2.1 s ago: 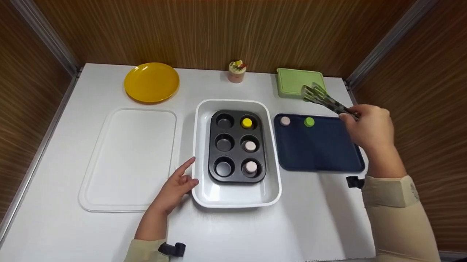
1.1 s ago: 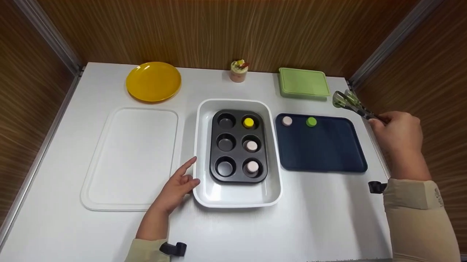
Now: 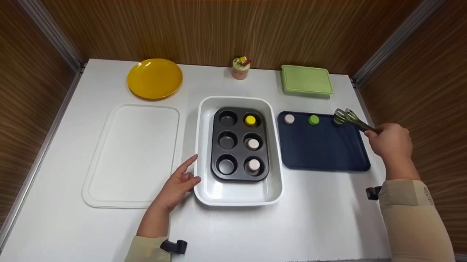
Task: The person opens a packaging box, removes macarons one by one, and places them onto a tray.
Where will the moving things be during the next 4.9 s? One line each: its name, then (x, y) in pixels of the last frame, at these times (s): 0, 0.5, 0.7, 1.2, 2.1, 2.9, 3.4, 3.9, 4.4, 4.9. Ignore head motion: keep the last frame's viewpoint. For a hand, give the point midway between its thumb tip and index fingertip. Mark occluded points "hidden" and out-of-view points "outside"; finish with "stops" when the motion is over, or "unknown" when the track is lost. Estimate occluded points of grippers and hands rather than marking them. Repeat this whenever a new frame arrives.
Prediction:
metal tongs: (356, 122) (354, 124) (354, 124) (352, 120) (318, 115) (300, 140) (291, 157) (285, 168) (282, 170) (280, 172)
right hand: (373, 132) (370, 133) (371, 133) (370, 129) (335, 125) (319, 149) (310, 165) (306, 174) (302, 176) (299, 178)

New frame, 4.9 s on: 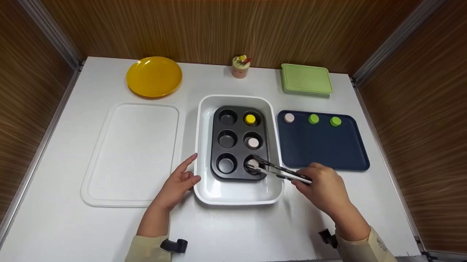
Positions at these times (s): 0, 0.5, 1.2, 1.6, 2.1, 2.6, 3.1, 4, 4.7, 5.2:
metal tongs: (280, 171) (280, 171) (288, 169) (300, 166) (322, 161) (326, 163) (321, 166) (321, 166) (312, 152) (287, 146)
pale pink macaron: (253, 164) (253, 164) (255, 158) (265, 152) (289, 144) (295, 149) (293, 154) stops
right hand: (299, 177) (299, 178) (307, 177) (320, 175) (343, 172) (346, 174) (340, 175) (341, 175) (330, 163) (307, 154)

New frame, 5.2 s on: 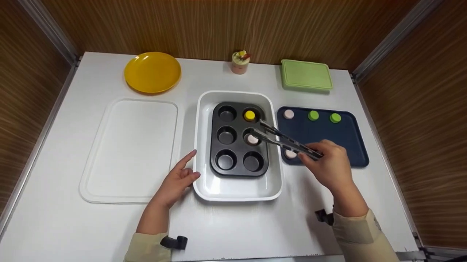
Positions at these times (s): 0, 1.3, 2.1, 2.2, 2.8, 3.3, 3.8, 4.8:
metal tongs: (287, 142) (274, 143) (278, 143) (280, 143) (297, 144) (319, 141) (334, 150) (341, 164)
pale pink macaron: (252, 139) (252, 139) (255, 135) (257, 135) (271, 134) (291, 127) (306, 135) (317, 152)
right hand: (307, 150) (291, 150) (296, 149) (298, 149) (315, 152) (339, 150) (353, 159) (361, 174)

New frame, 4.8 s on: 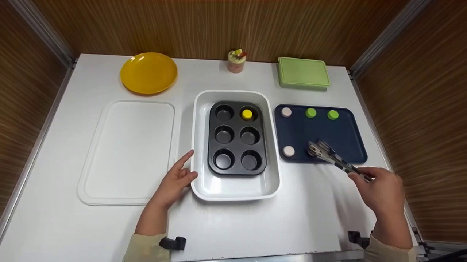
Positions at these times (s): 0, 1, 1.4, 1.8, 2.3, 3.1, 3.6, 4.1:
metal tongs: (339, 161) (338, 161) (326, 149) (299, 139) (275, 128) (267, 124) stops
right hand: (359, 170) (359, 170) (344, 160) (318, 149) (294, 137) (282, 132) (279, 130) (278, 129)

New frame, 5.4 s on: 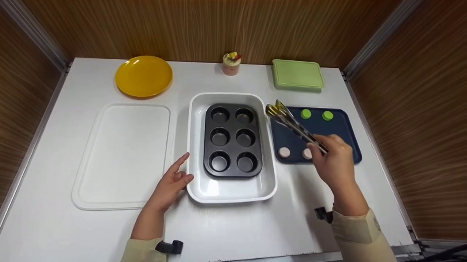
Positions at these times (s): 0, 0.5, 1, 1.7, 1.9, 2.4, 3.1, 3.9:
metal tongs: (296, 127) (325, 134) (346, 145) (358, 163) (360, 169) (354, 171) (365, 151) (353, 146)
yellow macaron: (274, 110) (305, 114) (326, 124) (340, 144) (341, 150) (335, 153) stops
right hand: (315, 139) (344, 146) (363, 156) (375, 174) (376, 179) (371, 181) (379, 162) (363, 159)

